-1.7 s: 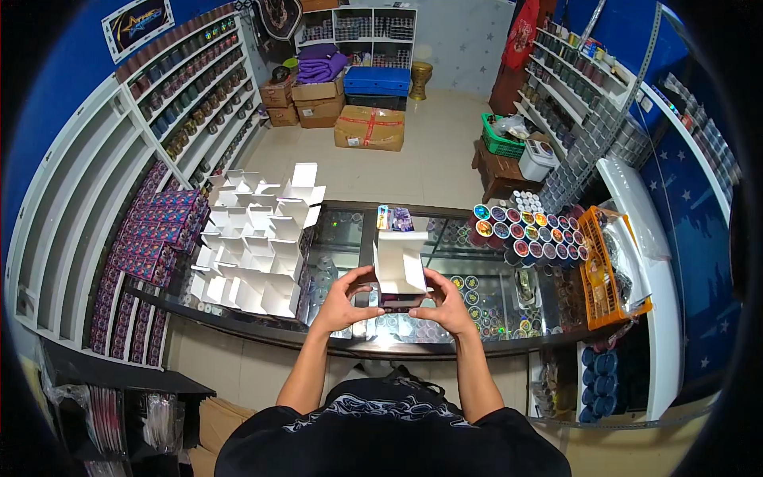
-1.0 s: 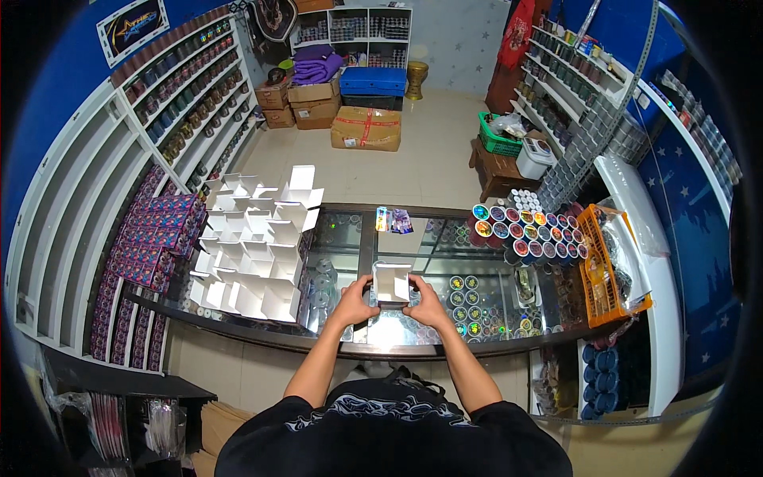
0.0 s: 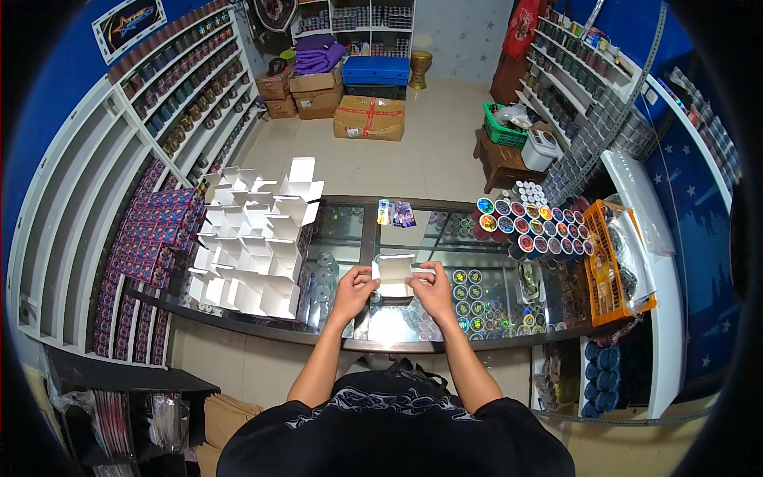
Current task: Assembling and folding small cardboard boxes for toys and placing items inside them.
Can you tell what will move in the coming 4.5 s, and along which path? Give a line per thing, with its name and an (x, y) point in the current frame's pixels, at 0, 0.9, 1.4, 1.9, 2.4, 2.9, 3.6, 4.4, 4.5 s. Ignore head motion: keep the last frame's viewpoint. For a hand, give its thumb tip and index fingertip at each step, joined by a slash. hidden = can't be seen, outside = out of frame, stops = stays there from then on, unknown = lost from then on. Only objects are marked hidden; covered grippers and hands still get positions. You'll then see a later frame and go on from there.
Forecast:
left hand: (379, 281)/(373, 271) (375, 284)/(376, 276) (378, 292)/(375, 270) (376, 275)/(374, 278) (362, 280)/(365, 260) (369, 287)/(379, 283) (379, 285)/(382, 275) (369, 260)/(377, 257) (371, 272)/(381, 265)
right hand: (408, 281)/(421, 268) (419, 277)/(425, 263) (423, 275)/(422, 262) (404, 277)/(406, 263) (410, 276)/(407, 274) (404, 280)/(400, 266) (405, 280)/(401, 269) (403, 284)/(402, 276) (401, 284)/(399, 276)

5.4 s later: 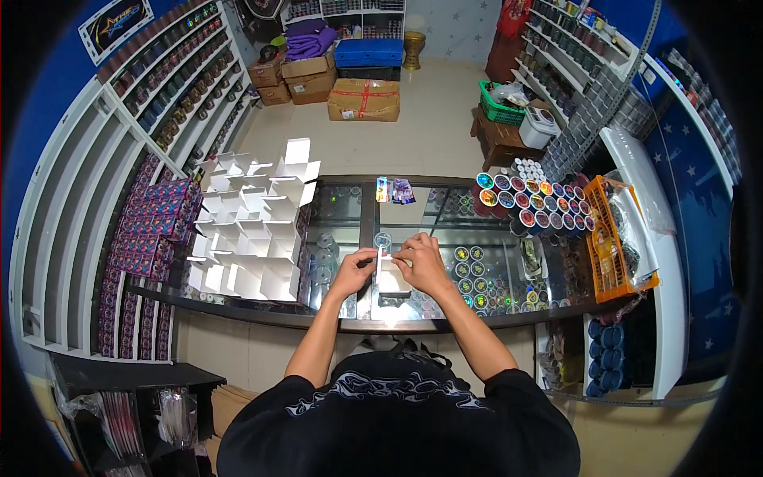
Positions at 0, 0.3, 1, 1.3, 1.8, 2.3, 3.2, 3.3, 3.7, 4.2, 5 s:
left hand: (375, 263)/(383, 256) (377, 266)/(384, 259) (378, 282)/(384, 258) (391, 298)/(386, 260) (388, 297)/(384, 257) (387, 298)/(383, 260) (391, 298)/(387, 261) (393, 296)/(388, 259) (380, 271)/(378, 267) (378, 274)/(381, 275) (393, 277)/(388, 264)
right hand: (397, 263)/(396, 258) (398, 262)/(396, 259) (393, 262)/(393, 258) (395, 262)/(392, 259) (401, 261)/(399, 258) (405, 262)/(404, 260) (425, 271)/(412, 248) (421, 270)/(414, 249) (409, 276)/(409, 264) (412, 271)/(412, 262) (404, 283)/(405, 270)

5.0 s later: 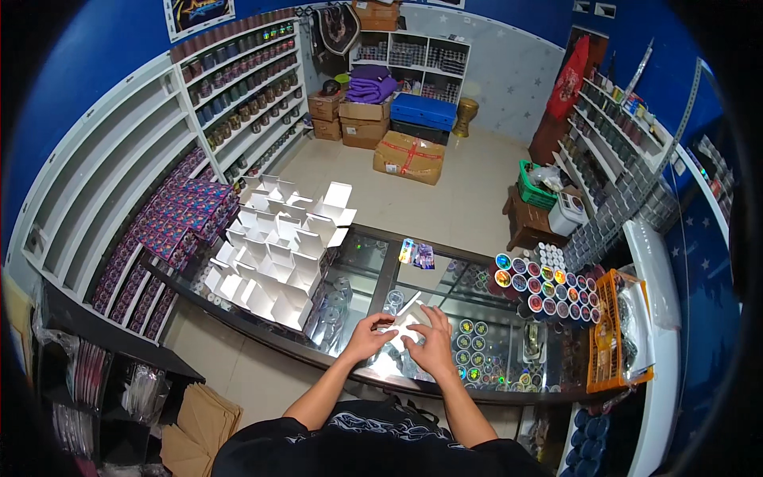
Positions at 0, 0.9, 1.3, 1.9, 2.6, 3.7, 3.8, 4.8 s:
small colorful cardboard box with white interior: (404, 328) (409, 330) (408, 325) (413, 326) (412, 320) (384, 327) (380, 329) (279, 306)
left hand: (397, 334)/(394, 320) (398, 341)/(402, 333) (397, 339)/(402, 325) (401, 342)/(403, 331) (402, 335)/(405, 331) (364, 336)/(365, 329) (359, 339)/(360, 331) (266, 328)/(251, 259)
right hand: (405, 341)/(409, 329) (407, 354)/(409, 337) (414, 344)/(416, 333) (416, 344)/(418, 334) (419, 335)/(418, 332) (383, 342)/(386, 338) (379, 346)/(383, 342) (294, 328)/(293, 317)

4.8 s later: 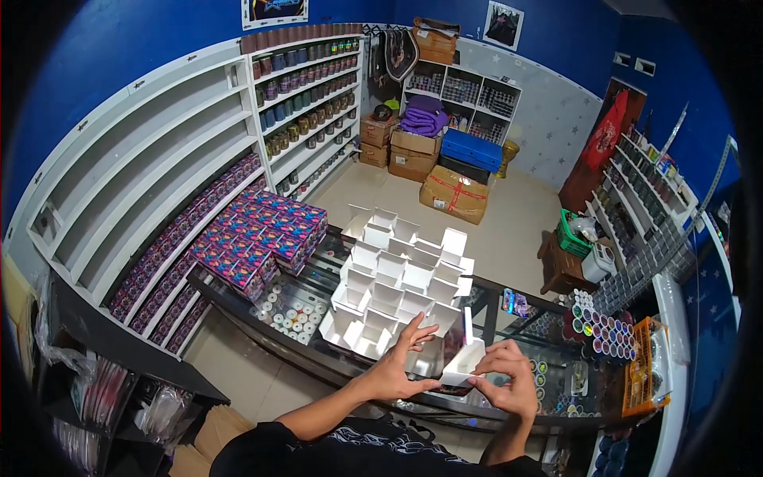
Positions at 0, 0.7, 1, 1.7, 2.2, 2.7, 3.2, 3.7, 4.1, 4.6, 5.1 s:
small colorful cardboard box with white interior: (460, 363) (355, 334) (360, 333) (438, 366) (405, 341) (327, 326) (288, 324) (300, 329) (298, 326) (307, 326) (315, 330)
left hand: (439, 385)/(423, 314) (330, 354)/(340, 301) (336, 352)/(346, 302) (412, 363)/(422, 337) (392, 372)/(385, 318) (314, 344)/(295, 296) (275, 344)/(253, 318) (288, 351)/(269, 327) (291, 355)/(274, 332) (304, 367)/(283, 340) (307, 369)/(288, 338)
right hand: (473, 382)/(476, 373) (353, 363)/(381, 307) (359, 362)/(387, 311) (452, 389)/(464, 351) (417, 376)/(435, 338) (346, 343)/(351, 302) (313, 337)/(319, 299) (321, 325)/(326, 324) (328, 304)/(329, 308) (316, 306)/(301, 290) (320, 315)/(308, 289)

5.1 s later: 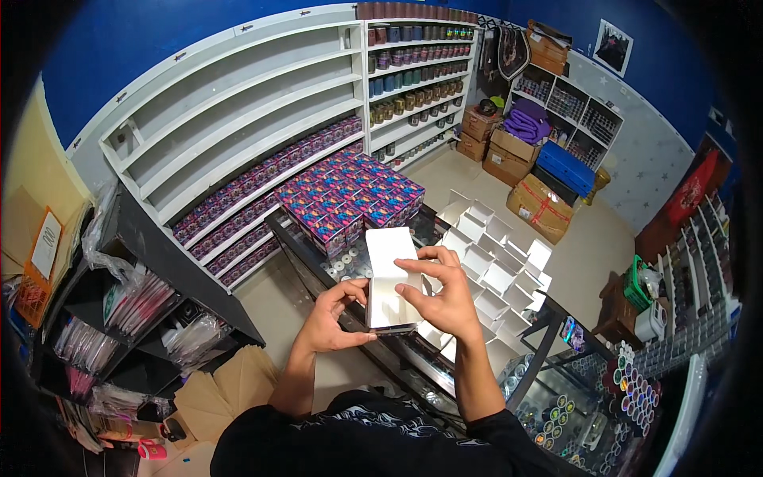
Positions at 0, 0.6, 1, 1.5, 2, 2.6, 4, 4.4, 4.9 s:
small colorful cardboard box with white interior: (395, 302) (404, 312) (409, 318) (420, 329) (498, 363) (576, 397) (584, 383) (584, 389) (557, 382)
left hand: (373, 338)/(364, 303) (380, 336)/(374, 300) (378, 340)/(380, 307) (385, 349)/(394, 318) (461, 382)/(473, 352) unknown
right hand: (405, 289)/(401, 260) (424, 292)/(417, 286) (411, 293)/(413, 288) (418, 309)/(417, 298) (517, 344)/(517, 334) (598, 380)/(595, 373) (581, 406)/(599, 385) (577, 413)/(596, 390) (555, 398)/(569, 386)

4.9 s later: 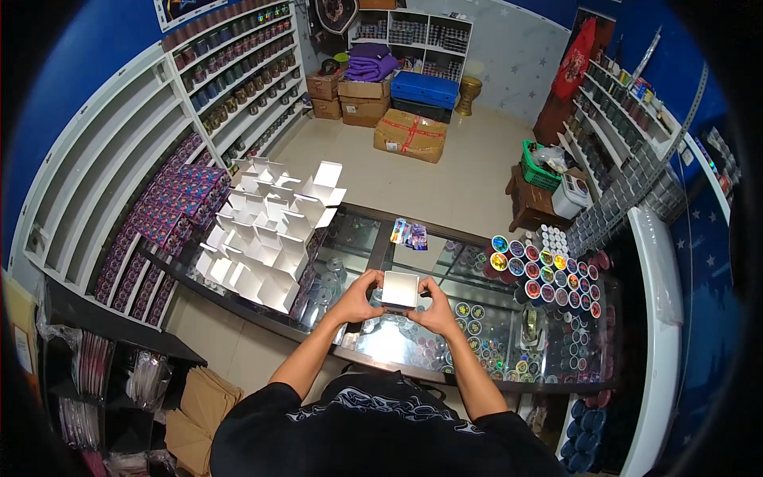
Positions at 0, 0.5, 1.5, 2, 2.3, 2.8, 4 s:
left hand: (384, 310)/(381, 289) (383, 314)/(383, 293) (389, 280)/(389, 276) (390, 281)/(391, 277) (383, 289)/(390, 274) (383, 312)/(390, 276) (378, 317)/(379, 282)
right hand: (407, 311)/(420, 292) (404, 317)/(417, 300) (420, 282)/(421, 280) (421, 282)/(420, 281) (424, 285)/(417, 281) (417, 300)/(414, 284) (518, 286)/(536, 298)

